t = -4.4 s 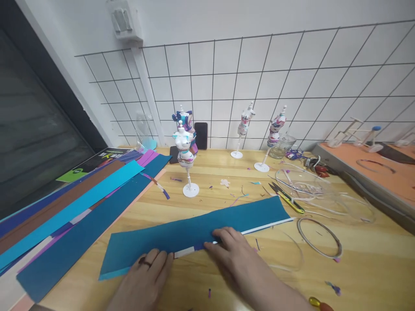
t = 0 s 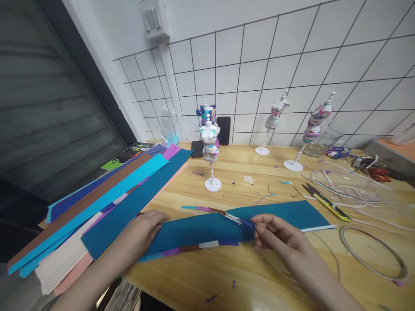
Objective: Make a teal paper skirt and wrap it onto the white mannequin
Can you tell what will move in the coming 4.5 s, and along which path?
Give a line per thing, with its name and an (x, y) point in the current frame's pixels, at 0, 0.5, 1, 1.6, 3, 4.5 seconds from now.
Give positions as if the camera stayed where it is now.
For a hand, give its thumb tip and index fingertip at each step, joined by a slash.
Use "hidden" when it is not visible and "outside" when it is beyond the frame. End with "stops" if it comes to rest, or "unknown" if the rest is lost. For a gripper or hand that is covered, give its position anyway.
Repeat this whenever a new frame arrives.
multicolored patchwork paper strip: (219, 212) (259, 249) (259, 258) (235, 228) (237, 207) (260, 227)
white tape backing strip: (316, 228) (316, 228) (316, 228) (316, 228) (360, 233) (353, 227)
left hand: (163, 225)/(172, 227) (259, 262)/(259, 231) (255, 241)/(261, 280) (235, 223)/(229, 239) (238, 207)/(239, 219) (248, 234)/(249, 243)
right hand: (257, 225)/(252, 223) (280, 249)/(273, 246) unknown

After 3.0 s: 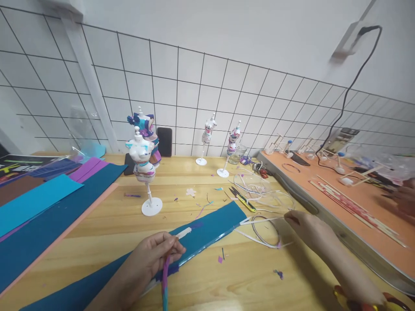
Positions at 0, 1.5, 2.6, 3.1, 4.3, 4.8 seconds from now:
multicolored patchwork paper strip: (175, 239) (201, 257) (198, 263) (189, 261) (183, 268) (183, 267)
left hand: (179, 235)/(180, 249) (188, 269)/(190, 278) (185, 261)/(181, 282) (178, 253)/(174, 274) (181, 258)/(179, 272) (181, 262)/(179, 277)
right hand: (287, 218)/(286, 223) (219, 247)/(223, 259) (194, 271)/(197, 279) (183, 269)/(193, 280) (182, 263)/(187, 275) (183, 262)/(185, 273)

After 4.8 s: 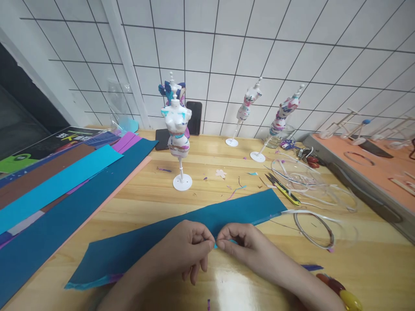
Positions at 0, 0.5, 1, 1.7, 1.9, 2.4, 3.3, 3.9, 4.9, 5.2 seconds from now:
multicolored patchwork paper strip: (219, 245) (216, 241) (214, 242) (213, 241) (213, 242) (212, 242) (213, 242) (215, 242) (249, 240) (249, 236)
left hand: (216, 240)/(214, 253) (204, 241)/(203, 243) (203, 241)/(201, 247) stops
right hand: (218, 241)/(219, 251) (219, 237)/(216, 247) (218, 239)/(214, 247) (218, 238)/(214, 248) (218, 239)/(214, 248) (218, 239)/(215, 247) (219, 239)/(215, 247) (218, 239)/(216, 247) (227, 218)/(222, 221) (240, 217)/(236, 219)

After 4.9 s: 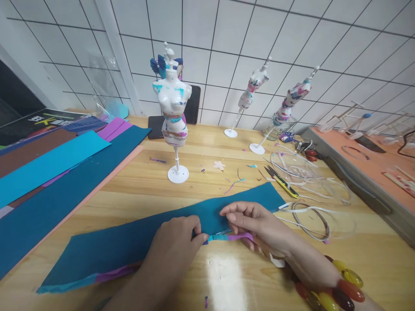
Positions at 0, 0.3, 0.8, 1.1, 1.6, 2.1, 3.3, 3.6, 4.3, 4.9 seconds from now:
multicolored patchwork paper strip: (250, 237) (250, 232) (254, 236) (248, 225) (246, 221) (246, 222) (246, 223) (248, 223) (249, 224) (251, 225)
left hand: (202, 235)/(197, 242) (202, 236)/(197, 244) (202, 234)/(196, 243) (201, 234)/(195, 243) (201, 233)/(196, 242) (200, 234)/(195, 242) (200, 233)/(198, 243) (208, 241)/(221, 238) (220, 252)/(226, 237) (234, 248)/(237, 239)
right hand: (227, 214)/(221, 216) (242, 213)/(235, 214) (257, 233)/(258, 243) (253, 222)/(258, 234) (252, 219)/(254, 228) (251, 219)/(253, 226) (251, 219)/(257, 225) (251, 220)/(256, 224) (254, 221)/(255, 224) (254, 222)/(255, 225)

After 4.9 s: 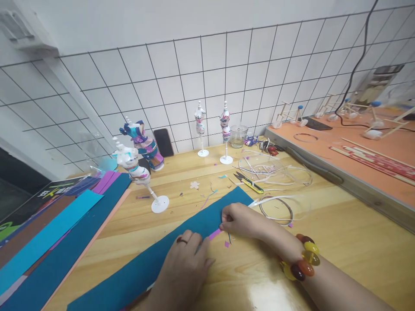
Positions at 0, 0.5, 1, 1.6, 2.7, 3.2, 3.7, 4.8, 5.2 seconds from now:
multicolored patchwork paper strip: (219, 231) (220, 230) (224, 227) (226, 224) (227, 224) (228, 224) (228, 223) (227, 224) (228, 220)
left hand: (205, 255)/(208, 247) (217, 243)/(219, 234) (221, 248)/(221, 231) (222, 248)/(221, 232) (216, 246)/(220, 231) (217, 245)/(220, 230) (215, 242)/(219, 229) (214, 241)/(220, 229) (219, 243)/(222, 227)
right hand: (223, 227)/(226, 230) (224, 227)/(226, 229) (217, 220)/(227, 226) (217, 211)/(225, 218) (238, 217)/(246, 222) (239, 213)/(245, 217) (240, 211)/(245, 216) (241, 209)/(245, 213) (241, 194)/(248, 204)

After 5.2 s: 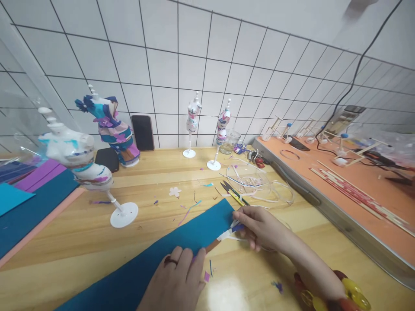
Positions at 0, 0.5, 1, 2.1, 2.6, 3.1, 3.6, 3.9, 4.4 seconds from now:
multicolored patchwork paper strip: (213, 245) (228, 232) stops
white tape backing strip: (237, 238) (236, 221) (251, 211) (250, 240) (250, 241) (249, 241) (250, 241) (248, 240) (241, 240)
left hand: (198, 276)/(203, 253) (227, 263)/(224, 236) (226, 260)/(224, 237) stops
right hand: (231, 213)/(238, 226) (235, 209)/(241, 225) (261, 200)/(258, 200) (246, 220)/(245, 223) (243, 217)/(242, 220) (243, 216)/(242, 222) (243, 216)/(244, 218) (244, 212)/(245, 215) (231, 221)/(241, 213)

